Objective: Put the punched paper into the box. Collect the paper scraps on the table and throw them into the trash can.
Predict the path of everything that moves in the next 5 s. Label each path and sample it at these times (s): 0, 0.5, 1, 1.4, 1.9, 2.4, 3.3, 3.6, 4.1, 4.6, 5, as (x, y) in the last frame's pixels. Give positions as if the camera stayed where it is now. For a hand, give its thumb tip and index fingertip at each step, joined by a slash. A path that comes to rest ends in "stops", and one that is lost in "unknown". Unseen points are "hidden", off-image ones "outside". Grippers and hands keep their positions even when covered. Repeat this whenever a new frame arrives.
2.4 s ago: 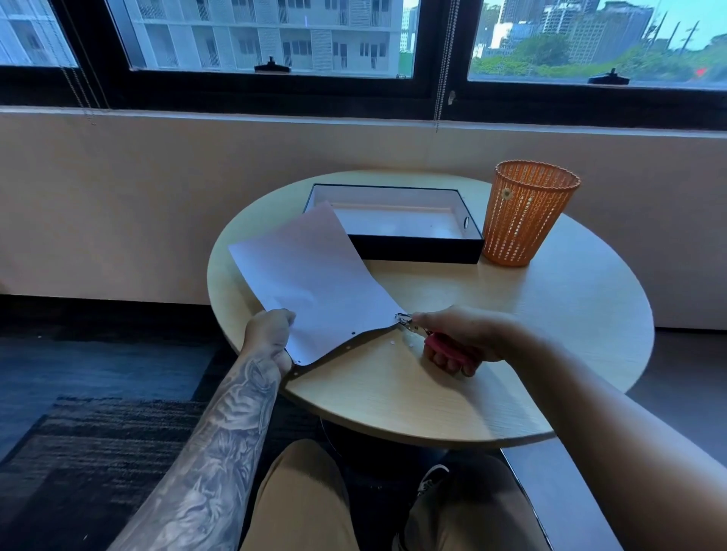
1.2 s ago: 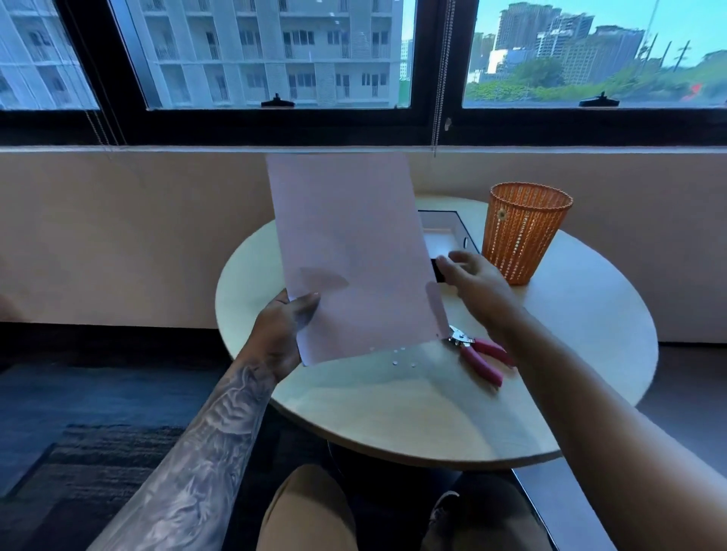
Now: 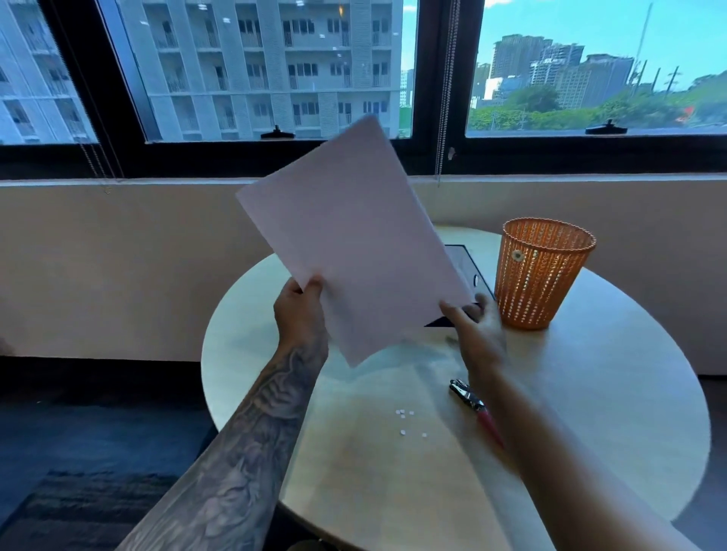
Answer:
white paper sheet: (357, 239) (388, 287) (395, 284) (398, 269) (392, 256) (390, 284) (385, 289) stops
left hand: (322, 277)/(327, 273) (279, 271)/(293, 265) (315, 286)/(316, 285) (320, 288)/(326, 282) (322, 259)/(325, 247) (349, 286)/(329, 294) (363, 333)/(363, 329) (373, 385)/(373, 367) stops
right hand: (436, 299)/(462, 293) (472, 293)/(468, 282) (472, 287)/(471, 270) (465, 289)/(460, 272) (455, 259)/(462, 249) (426, 293)/(441, 295) (413, 347)/(399, 348) (401, 414)/(396, 415) (425, 417)/(412, 414) (413, 428)/(400, 424) (428, 430)/(402, 426)

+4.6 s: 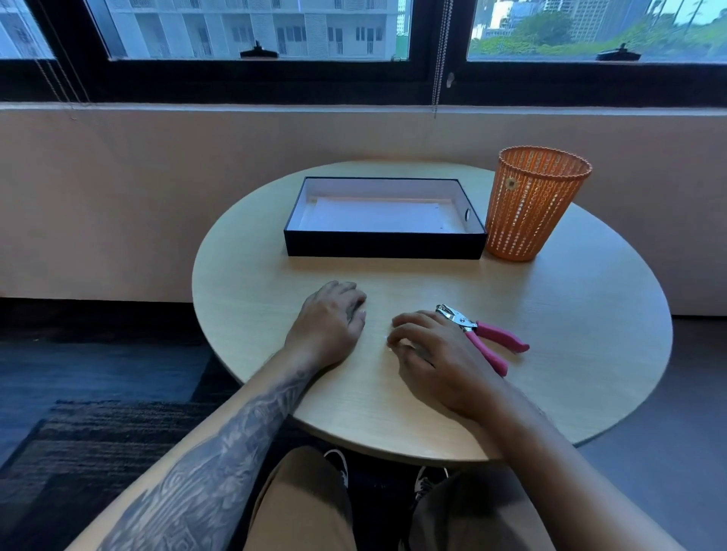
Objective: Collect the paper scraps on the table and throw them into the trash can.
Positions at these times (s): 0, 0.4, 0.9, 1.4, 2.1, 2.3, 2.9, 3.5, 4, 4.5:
bunch of tiny paper scraps: (397, 344) (397, 344) (397, 344) (403, 345) (393, 349) (399, 349) (401, 346) (419, 326) (524, 179) (548, 153)
left hand: (362, 309)/(363, 298) (362, 310)/(362, 298) (362, 309)/(363, 296) (362, 309)/(362, 296) (361, 306)/(362, 294) (362, 307)/(363, 295) (362, 308)/(363, 296) (360, 307)/(362, 297) (474, 193)/(475, 188) (516, 175)/(525, 162)
right hand: (400, 344)/(387, 342) (414, 345)/(390, 343) (422, 338)/(396, 329) (422, 346)/(409, 356) (402, 346)/(389, 349) (407, 347)/(395, 349) (396, 339)/(403, 344) (417, 322)/(420, 330) (522, 180)/(526, 192) (546, 148)/(545, 155)

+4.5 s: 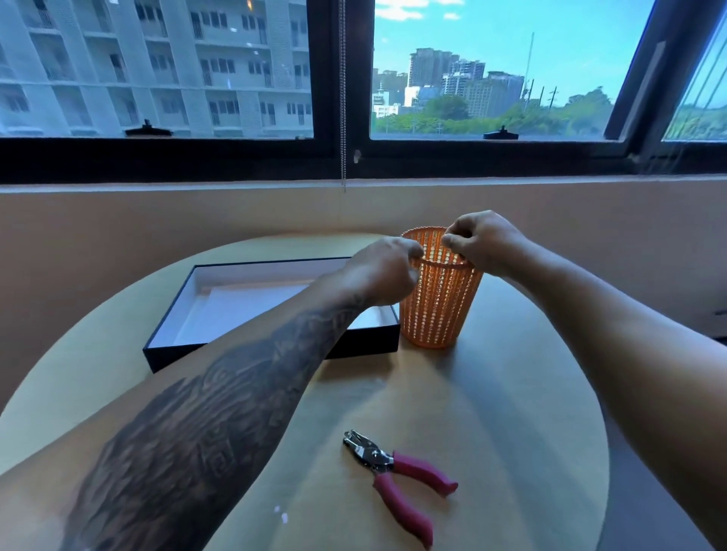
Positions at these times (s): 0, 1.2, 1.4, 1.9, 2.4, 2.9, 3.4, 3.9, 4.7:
left hand: (416, 266)/(424, 249) (416, 270)/(422, 244) (410, 288)/(414, 238) (298, 366)/(311, 346) (257, 444)/(264, 423) (256, 445)/(261, 426) (257, 441)/(262, 419) stops
right hand: (443, 235)/(444, 240) (442, 238)/(439, 244) (436, 239)/(433, 234) (328, 347)/(321, 338) (272, 509)/(266, 504) (329, 471)/(322, 446) (275, 526)/(276, 513) (273, 528)/(273, 522) (292, 517)/(281, 504)

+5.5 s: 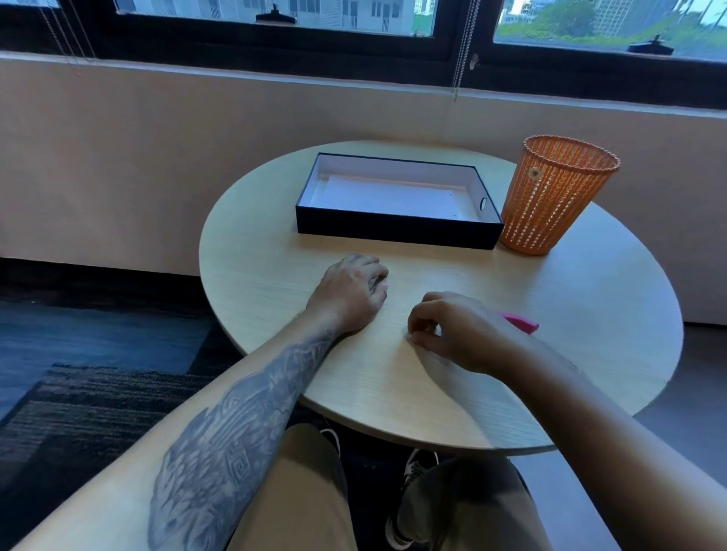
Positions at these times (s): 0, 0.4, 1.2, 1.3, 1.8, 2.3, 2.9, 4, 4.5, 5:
tiny white paper scrap: (408, 335) (413, 331) (431, 304) (434, 300) (446, 281) (563, 153) (582, 144) (571, 153) hidden hidden
left hand: (384, 281)/(384, 271) (384, 281)/(385, 270) (384, 283)/(384, 272) (384, 283)/(385, 271) (383, 282)/(385, 272) (509, 161)/(511, 150) (545, 161)/(552, 150) (540, 165)/(552, 152) stops
right hand: (410, 331)/(408, 328) (416, 330)/(412, 327) (414, 322)/(420, 334) (416, 321)/(422, 331) (446, 286)/(450, 297) (562, 148)/(559, 161) (583, 137)/(579, 143) (575, 153)/(568, 153) (573, 157)/(573, 149) (573, 160)/(570, 149)

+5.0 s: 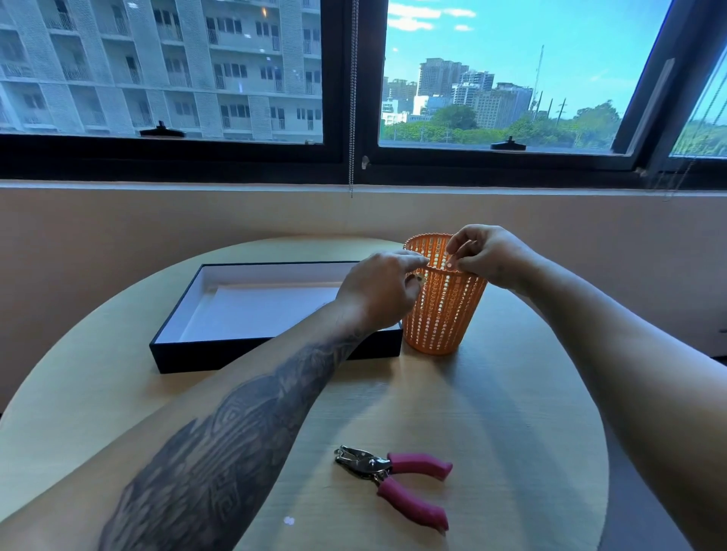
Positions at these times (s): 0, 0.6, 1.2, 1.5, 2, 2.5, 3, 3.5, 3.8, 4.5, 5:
tiny white paper scrap: (290, 520) (290, 520) (290, 520) (290, 520) (280, 527) (300, 493) (335, 480) (394, 364) (454, 244) (443, 251) (442, 263)
left hand: (417, 275)/(429, 256) (415, 276)/(427, 255) (344, 336)/(351, 315) (292, 433)/(301, 419) (288, 439)/(296, 417) (288, 438)/(298, 415) (287, 438)/(297, 416) (345, 344)/(355, 330) (421, 278)/(426, 249) (419, 279)/(434, 255) (418, 283)/(434, 256)
right hand: (452, 262)/(446, 251) (448, 259)/(449, 254) (397, 307)/(393, 297) (313, 496)/(300, 482) outside/(270, 526) outside/(285, 508) (332, 507)/(327, 491) (395, 375)/(391, 375) (455, 244)/(453, 245) (447, 253)/(442, 250) (445, 260)/(444, 255)

